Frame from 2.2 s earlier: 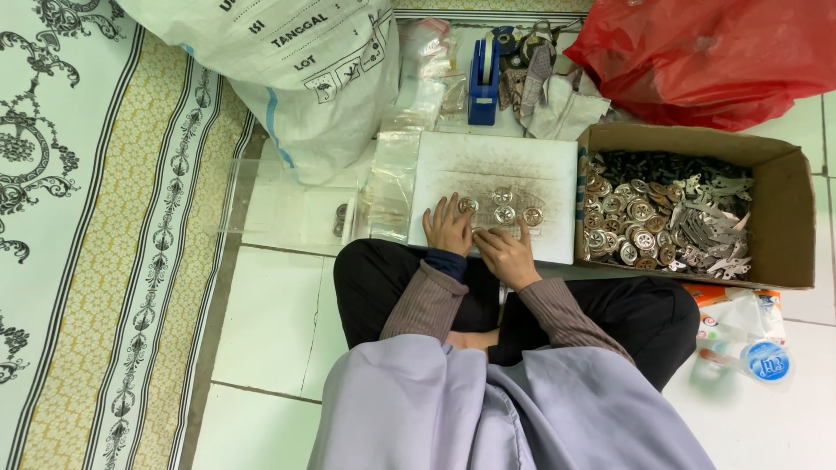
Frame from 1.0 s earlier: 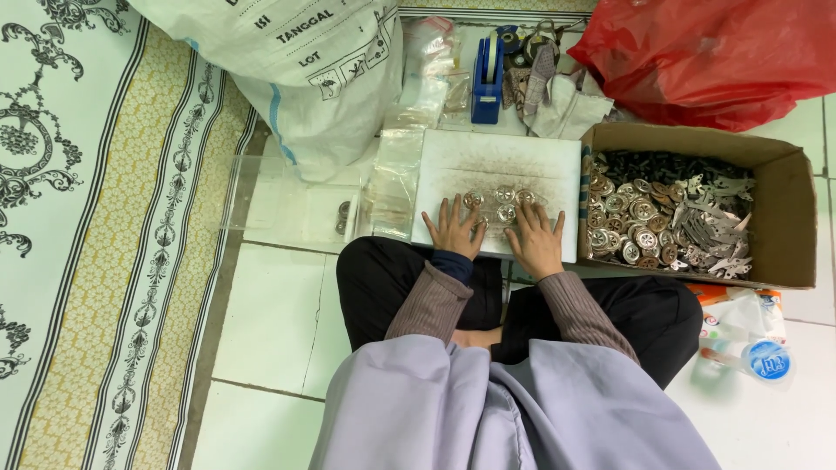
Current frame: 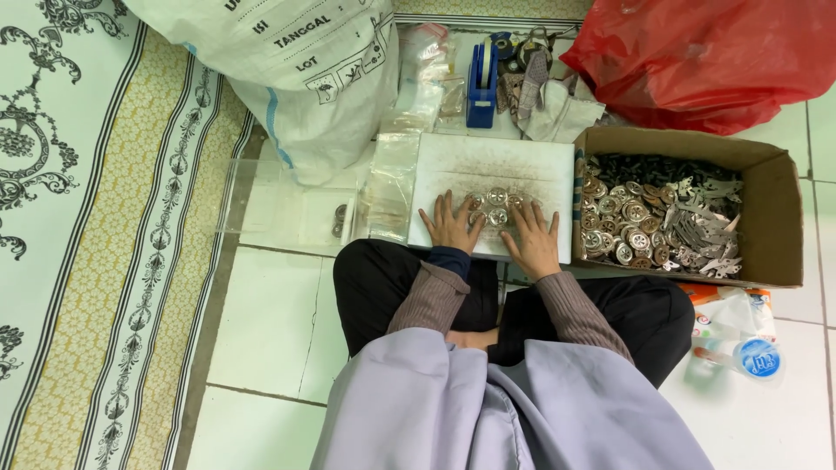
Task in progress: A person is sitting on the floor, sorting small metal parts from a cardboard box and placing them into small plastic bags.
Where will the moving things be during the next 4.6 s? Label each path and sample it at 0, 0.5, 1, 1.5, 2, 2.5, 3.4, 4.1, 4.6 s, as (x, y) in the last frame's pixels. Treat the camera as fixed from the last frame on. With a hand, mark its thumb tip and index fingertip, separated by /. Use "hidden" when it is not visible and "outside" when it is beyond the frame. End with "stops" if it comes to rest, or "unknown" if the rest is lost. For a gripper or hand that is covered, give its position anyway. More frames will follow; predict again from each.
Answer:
round metal disc: hidden hidden hidden hidden hidden hidden (456, 232) (455, 225) (451, 214)
round silver metal disc: hidden hidden hidden hidden hidden (639, 203) (519, 228) (521, 218) (521, 218)
left hand: (484, 214)/(471, 199) (620, 232)/(631, 218) (594, 232)/(593, 226) (603, 221)/(604, 219) (620, 209)/(617, 192) (614, 221)/(622, 201) (456, 230)/(455, 223) (461, 233)/(451, 215) (456, 219)/(451, 206)
right hand: (500, 231)/(512, 207) (643, 214)/(645, 209) (605, 234)/(616, 225) (614, 231)/(624, 225) (634, 206)/(638, 203) (655, 203)/(655, 202) (528, 224)/(530, 216) (514, 238)/(520, 218) (519, 232)/(528, 217)

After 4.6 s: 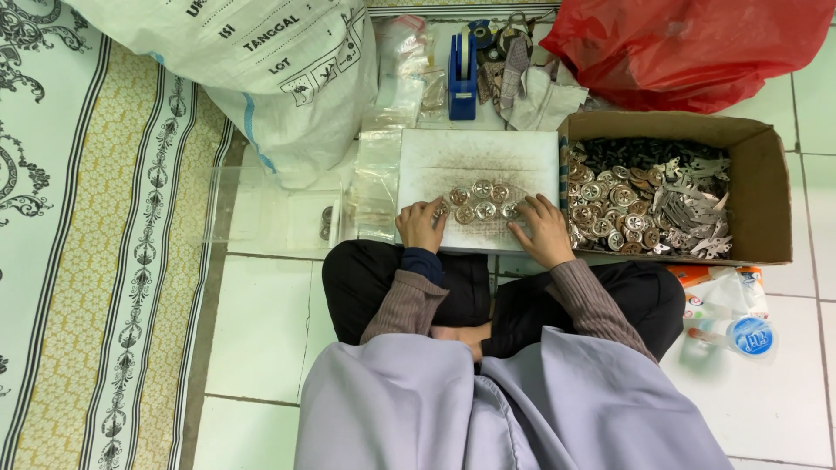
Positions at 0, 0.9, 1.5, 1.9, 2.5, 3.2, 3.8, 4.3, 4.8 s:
round metal disc: hidden hidden hidden hidden hidden hidden hidden (489, 215) (448, 225)
left hand: (446, 214)/(440, 202) (451, 221)/(450, 205) (450, 212)/(452, 197) (464, 210)/(464, 193) (588, 211)/(591, 207) (595, 204)/(597, 205) (619, 196)/(616, 191) (494, 214)/(492, 203) (449, 217)/(447, 212)
right hand: (509, 224)/(516, 208) (512, 207)/(502, 186) (512, 207)/(501, 192) (599, 191)/(597, 179) (595, 218)/(605, 201) (615, 211)/(614, 205) (636, 189)/(641, 183) (507, 225)/(505, 208) (509, 215)/(504, 205)

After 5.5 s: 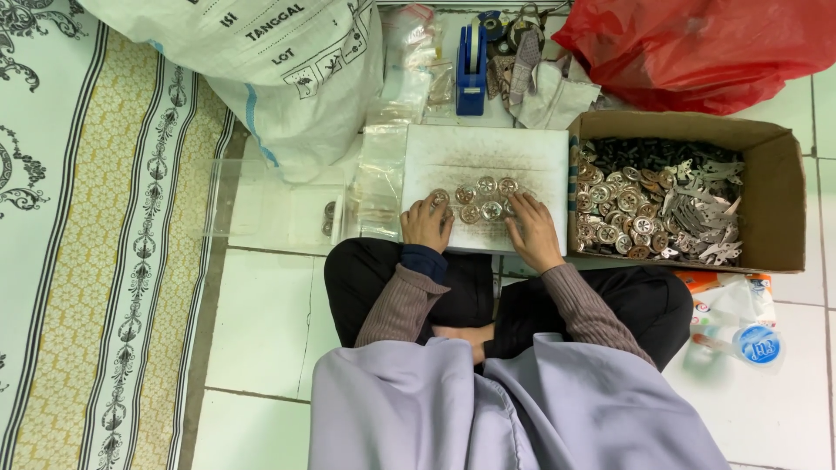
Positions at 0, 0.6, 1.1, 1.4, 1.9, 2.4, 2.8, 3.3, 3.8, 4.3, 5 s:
round silver metal disc: hidden hidden hidden hidden hidden hidden hidden hidden hidden (588, 192) (496, 213)
left hand: (452, 214)/(446, 201) (451, 215)/(451, 207) (493, 212)/(490, 197) (625, 218)/(634, 204) (596, 224)/(593, 222) (605, 211)/(610, 206) (626, 208)/(625, 199) (617, 211)/(613, 203) (614, 210)/(615, 205) (580, 192)/(579, 174) (497, 222)/(492, 202)
right hand: (506, 217)/(507, 194) (483, 240)/(490, 205) (596, 195)/(611, 178) (621, 214)/(644, 203) (612, 216)/(626, 207) (617, 213)/(619, 212) (641, 203)/(653, 199) (626, 216)/(637, 216) (630, 216)/(637, 211) (611, 193)/(610, 186) (539, 201)/(538, 192)

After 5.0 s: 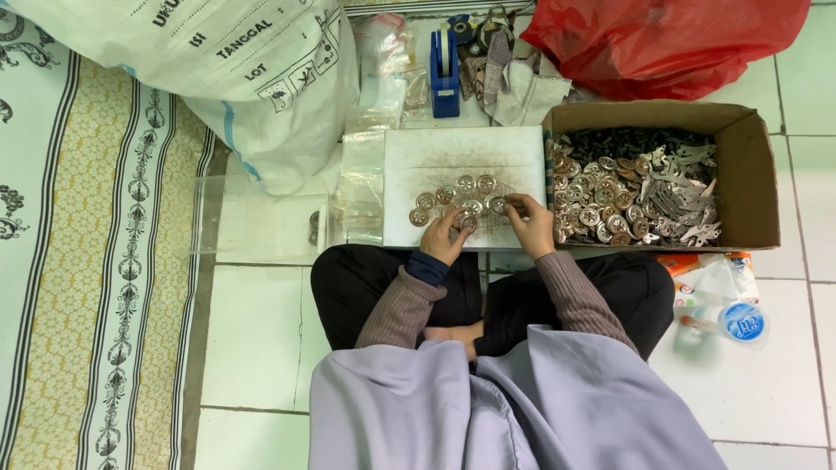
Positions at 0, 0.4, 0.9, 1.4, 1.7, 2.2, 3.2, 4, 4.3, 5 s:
clear plastic bag: hidden hidden hidden hidden hidden hidden (367, 167) (515, 196) (491, 202) (476, 189)
left hand: (469, 229)/(463, 210) (458, 223)/(450, 219) (466, 228)/(463, 201) (454, 220)/(438, 191) (465, 222)/(454, 193) (469, 213)/(460, 186) (378, 182)/(380, 182) (470, 220)/(480, 210) (445, 205)/(436, 187) (447, 203)/(437, 189)
right hand: (508, 206)/(506, 197) (519, 209)/(517, 207) (478, 231)/(480, 205) (473, 226)/(484, 191) (474, 225)/(476, 195) (470, 215)/(474, 185) (472, 209)/(477, 184) (516, 198)/(510, 185) (533, 198)/(531, 185) (513, 205)/(497, 196)

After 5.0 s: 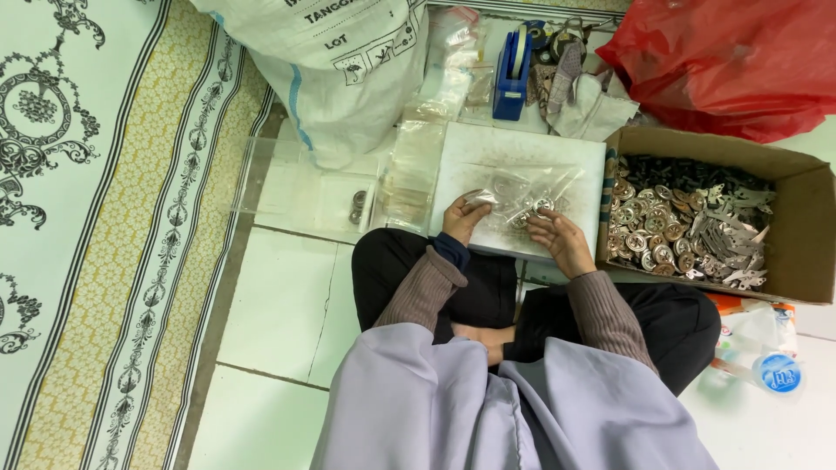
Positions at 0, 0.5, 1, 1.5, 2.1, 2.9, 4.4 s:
clear plastic bag: (522, 196) (538, 209) (519, 211) (519, 214) (500, 209) (491, 199) (483, 183)
left hand: (490, 205)/(482, 190) (470, 198)/(475, 197) (453, 187)/(451, 181) (493, 218)/(484, 204) (521, 233)/(515, 220) (507, 224)/(510, 220) (484, 213)/(486, 211)
right hand: (558, 218)/(542, 207) (604, 211)/(607, 193) (586, 213)/(588, 197) (555, 217)/(565, 221) (523, 233)/(522, 230) (522, 231)/(523, 226) (534, 226)/(541, 211)

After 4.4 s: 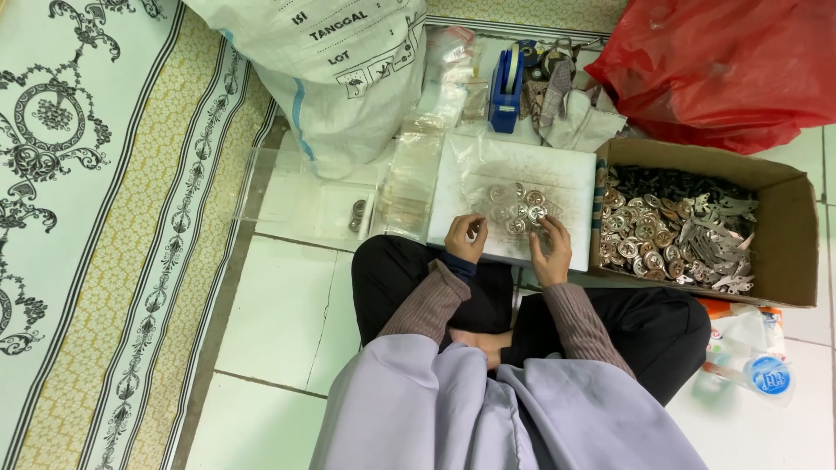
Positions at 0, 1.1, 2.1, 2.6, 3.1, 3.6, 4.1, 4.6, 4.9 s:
clear plastic bag: (481, 189) (479, 190) (442, 198) (476, 218) (513, 218) (514, 215) (457, 200) (470, 212) (498, 215)
left hand: (482, 219)/(484, 217) (501, 219)/(498, 218) (448, 170)/(448, 165) (490, 198)/(487, 192) (516, 223)/(511, 220) (502, 209)/(500, 205) (454, 173)/(452, 174) (475, 182)/(470, 184) (501, 215)/(497, 210)
right hand: (531, 231)/(537, 217) (542, 244)/(538, 239) (498, 256)/(510, 224) (508, 258)/(506, 252) (539, 212)/(532, 206) (549, 200)/(537, 186) (496, 242)/(501, 220) (506, 249)/(501, 243) (551, 206)/(551, 188)

